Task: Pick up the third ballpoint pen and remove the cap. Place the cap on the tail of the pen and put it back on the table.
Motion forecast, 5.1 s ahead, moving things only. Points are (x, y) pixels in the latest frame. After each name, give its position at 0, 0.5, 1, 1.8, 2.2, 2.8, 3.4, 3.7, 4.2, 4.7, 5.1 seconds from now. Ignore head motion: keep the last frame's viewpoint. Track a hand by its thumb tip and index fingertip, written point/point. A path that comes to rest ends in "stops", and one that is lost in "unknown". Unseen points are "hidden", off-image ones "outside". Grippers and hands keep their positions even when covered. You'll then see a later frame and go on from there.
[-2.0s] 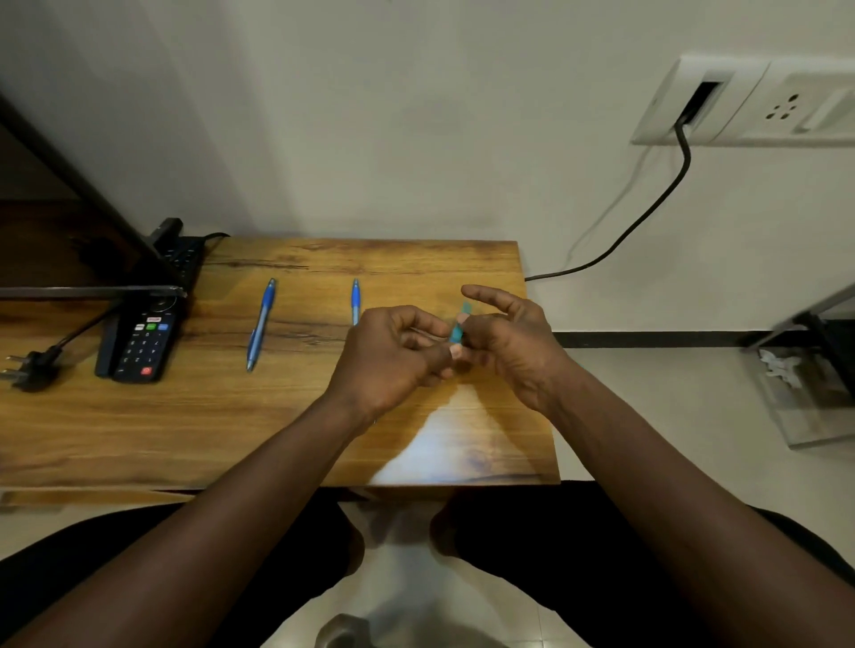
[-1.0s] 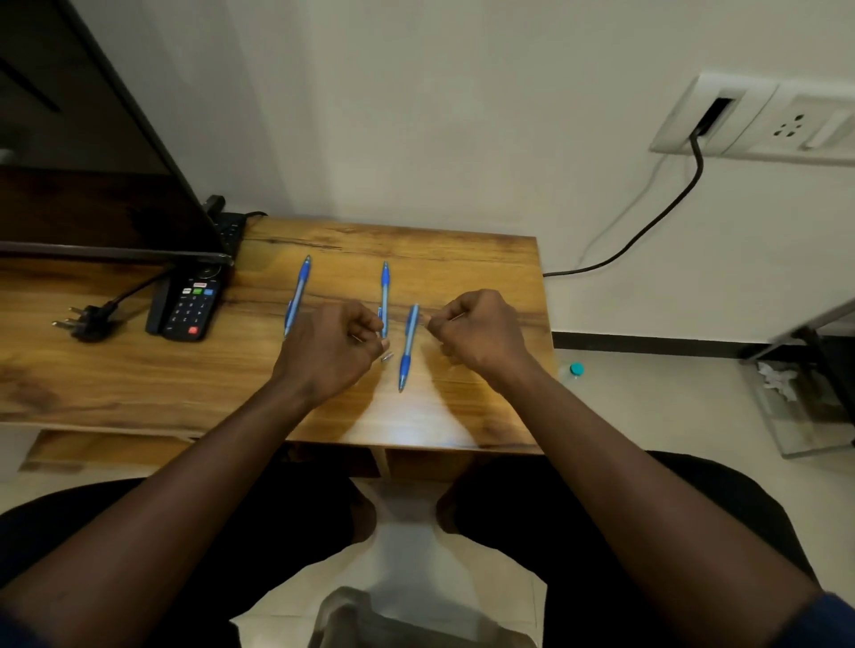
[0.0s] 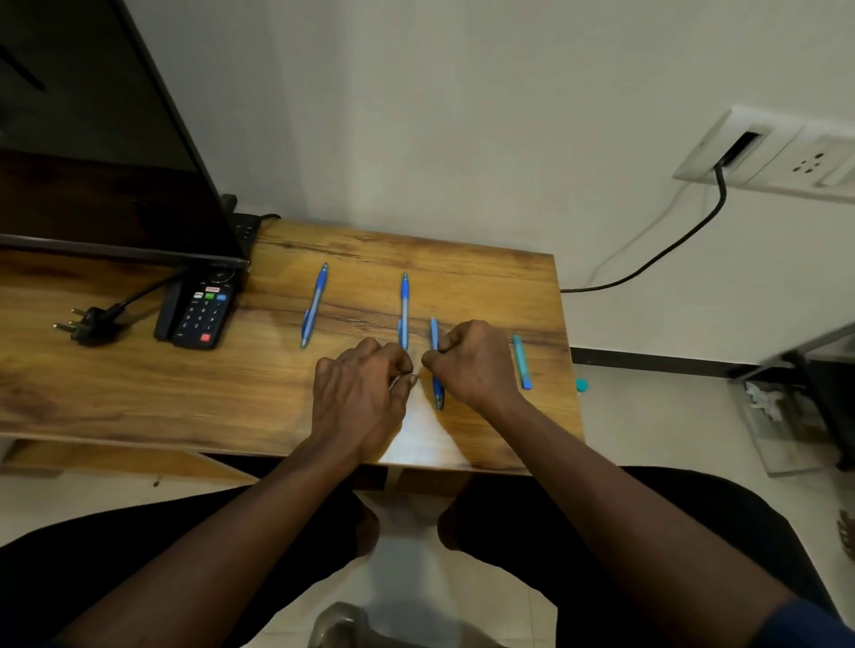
blue pen: (437, 363) (435, 324) (449, 315) (483, 286) (474, 294) (370, 274) (335, 312) (339, 307) (363, 299) stops
blue pen: (405, 314) (405, 314) (405, 314) (405, 314) (405, 314) (405, 314) (405, 314) (405, 314) (405, 314) (405, 314) (434, 283)
small translucent pen cap: (403, 342) (398, 303) hidden hidden hidden hidden hidden hidden hidden hidden hidden
left hand: (412, 368)/(409, 363) (386, 308)/(391, 294) (393, 301)/(401, 293) (424, 268)/(421, 271) (426, 278)/(419, 279) (317, 300)/(315, 286) (333, 349)/(323, 313) (339, 332)/(335, 293) (352, 339)/(347, 304) (421, 341)/(393, 321) (427, 312)/(422, 308)
right hand: (428, 357)/(440, 361) (438, 331)/(436, 321) (447, 320)/(438, 305) (467, 296)/(459, 280) (459, 296)/(452, 280) (410, 274)/(403, 245) (398, 345)/(416, 301) (407, 381)/(432, 312) (422, 387)/(447, 323) (426, 388)/(446, 325) (443, 320)/(458, 297)

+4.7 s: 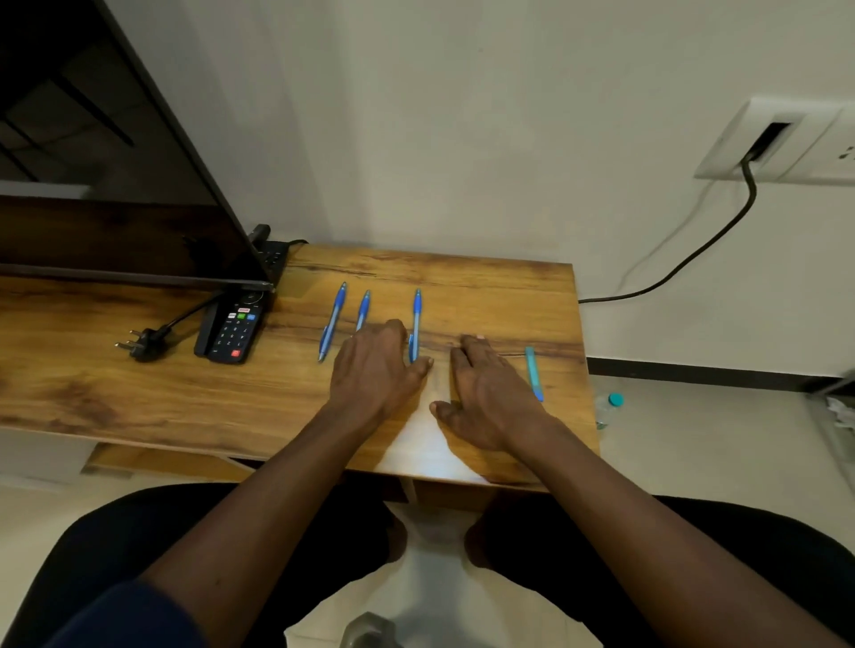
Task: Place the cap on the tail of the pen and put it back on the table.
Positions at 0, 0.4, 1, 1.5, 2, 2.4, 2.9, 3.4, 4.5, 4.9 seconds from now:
blue pen: (415, 327) (436, 297) (517, 219) (488, 227) (476, 248) (475, 253) (463, 255) (481, 256) (507, 276) (498, 279)
small translucent pen cap: hidden hidden hidden hidden hidden hidden hidden (420, 262) (406, 358) (405, 355)
left hand: (428, 354)/(402, 335) (430, 325)/(426, 321) (456, 248)/(462, 234) (430, 257)/(433, 249) (421, 265)/(422, 265) (413, 259)/(424, 264) (401, 245)/(410, 286) (410, 249)/(424, 280) (406, 360)/(405, 348) (427, 309)/(424, 306)
right hand: (432, 400)/(454, 337) (442, 333)/(462, 310) (489, 228)/(485, 233) (462, 238)/(460, 236) (454, 253)/(449, 256) (451, 255)/(445, 260) (441, 258)/(434, 265) (459, 255)/(451, 259) (486, 280)/(482, 279) (476, 284)/(470, 285)

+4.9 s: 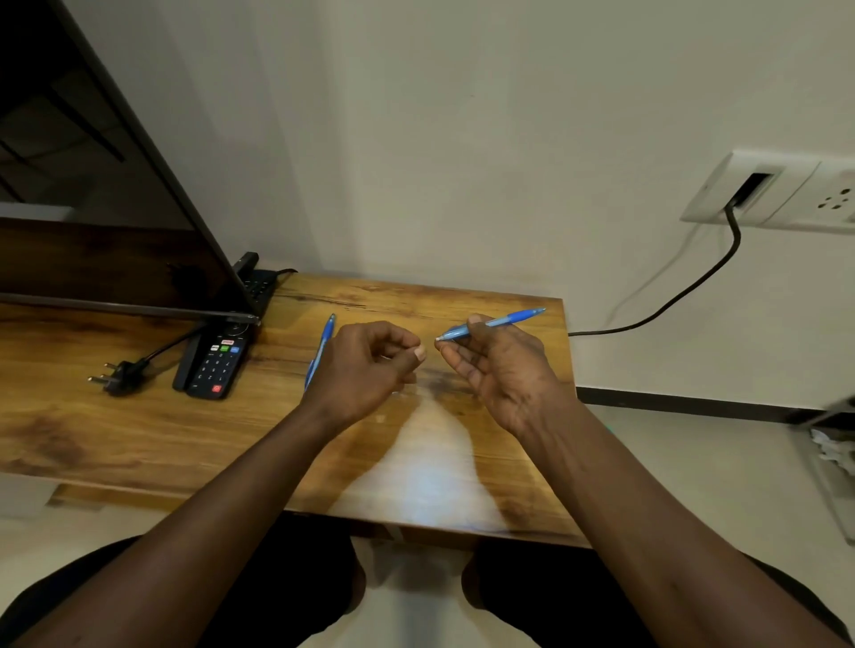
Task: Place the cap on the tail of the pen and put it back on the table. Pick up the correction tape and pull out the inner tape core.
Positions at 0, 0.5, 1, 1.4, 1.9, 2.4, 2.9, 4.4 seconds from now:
blue pen: (490, 323) (474, 317) (479, 319) (491, 319) (520, 320) (519, 311) (469, 320) (464, 363)
left hand: (418, 349)/(414, 345) (419, 334)/(421, 335) (415, 338)/(419, 338) (406, 340)/(409, 347) (395, 378)/(399, 371) (433, 323)/(433, 326) (453, 372)/(441, 369) (496, 394)/(484, 378)
right hand: (468, 325)/(462, 325) (451, 318)/(449, 318) (455, 320)/(452, 319) (467, 319)/(464, 319) (492, 312)/(485, 316) (481, 303)/(481, 313) (442, 342)/(442, 339) (500, 386)/(510, 355)

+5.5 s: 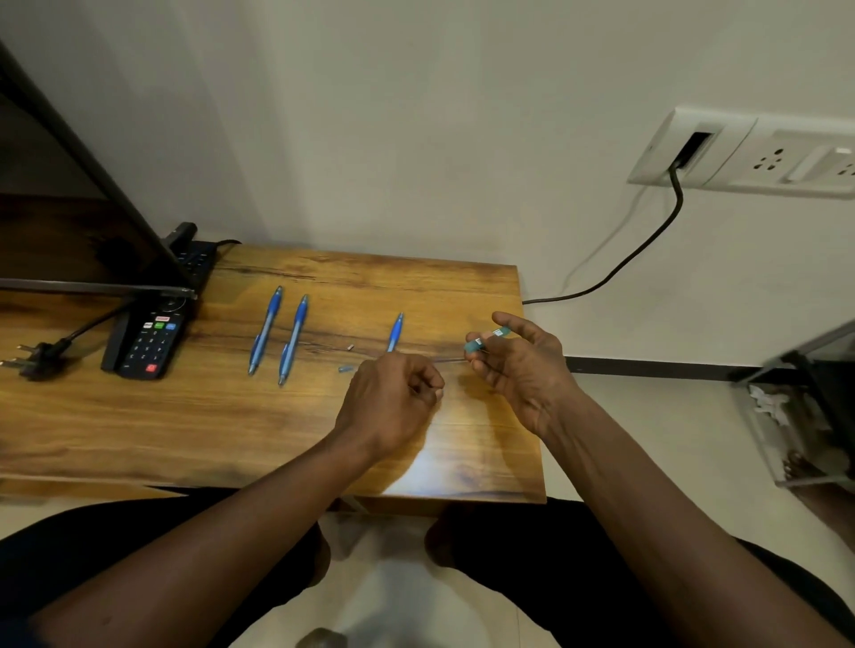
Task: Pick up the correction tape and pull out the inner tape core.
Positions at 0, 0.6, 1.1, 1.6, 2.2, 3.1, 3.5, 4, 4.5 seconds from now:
teal plastic refill case: (486, 339) (482, 320) (458, 291) (462, 294) (460, 306) (463, 325) (472, 371) stops
blue pen: (394, 338) (394, 338) (394, 338) (394, 338) (394, 338) (394, 338) (394, 338) (394, 338) (357, 358)
left hand: (435, 390)/(440, 390) (437, 347)/(451, 338) (438, 336)/(447, 321) (406, 331)/(438, 321) (420, 341)/(431, 324) (406, 334)/(413, 316) (421, 330)/(418, 316) (402, 327)/(411, 319) (340, 301)/(351, 296)
right hand: (477, 340)/(490, 314) (470, 320)/(485, 293) (456, 292)/(466, 250) (456, 293)/(473, 262) (452, 306)/(467, 287) (459, 323)/(474, 308) (468, 365)/(486, 350) (470, 345)/(491, 354) (369, 353)/(398, 342)

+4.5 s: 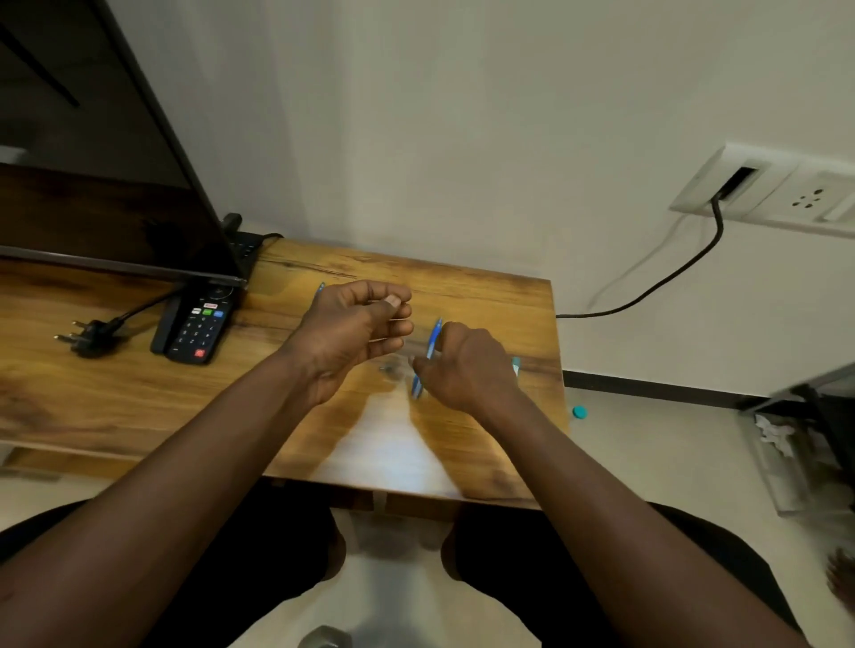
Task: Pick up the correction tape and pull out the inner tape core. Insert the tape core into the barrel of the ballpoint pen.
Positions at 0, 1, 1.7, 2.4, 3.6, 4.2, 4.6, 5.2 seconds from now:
blue pen: (426, 358) (423, 315) (466, 314) (485, 341) (475, 336) (471, 323) (475, 316) (459, 325)
left hand: (398, 302)/(410, 298) (377, 304)/(388, 295) (406, 302)/(420, 296) (422, 332)/(435, 327) (446, 343)/(454, 340) (443, 342)/(448, 339) (441, 338)/(445, 338) (427, 340)/(448, 335)
right hand: (415, 354)/(440, 346) (423, 315)/(421, 319) (458, 318)/(454, 318) (471, 333)/(462, 343) (473, 330)/(458, 322) (460, 321)/(461, 305) (454, 321)/(460, 304) (457, 317)/(450, 320)

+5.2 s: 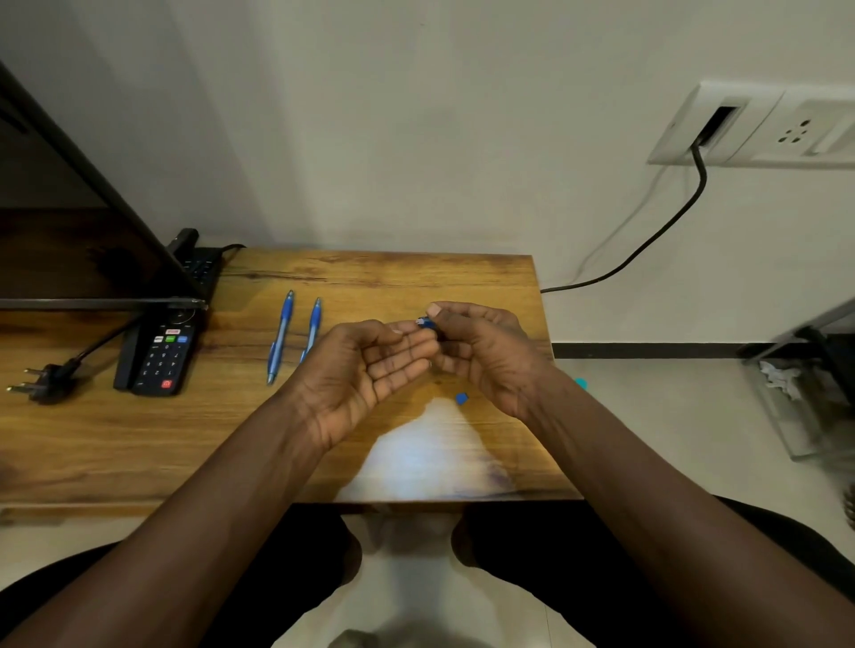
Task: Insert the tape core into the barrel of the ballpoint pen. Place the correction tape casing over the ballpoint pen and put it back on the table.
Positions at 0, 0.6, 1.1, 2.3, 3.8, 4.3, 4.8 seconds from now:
blue pen: (432, 321) (440, 314) (422, 340) stops
left hand: (399, 342)/(422, 333) (383, 348)/(397, 325) (359, 341)/(366, 307) (382, 377)/(379, 373) (385, 398)/(380, 389) (373, 387)/(375, 396) (387, 406)/(382, 397)
right hand: (429, 312)/(424, 315) (417, 308)/(429, 302) (394, 347)/(407, 332) (464, 324)/(460, 316) (433, 347)/(425, 340) (457, 333)/(452, 323) (461, 338)/(457, 332)

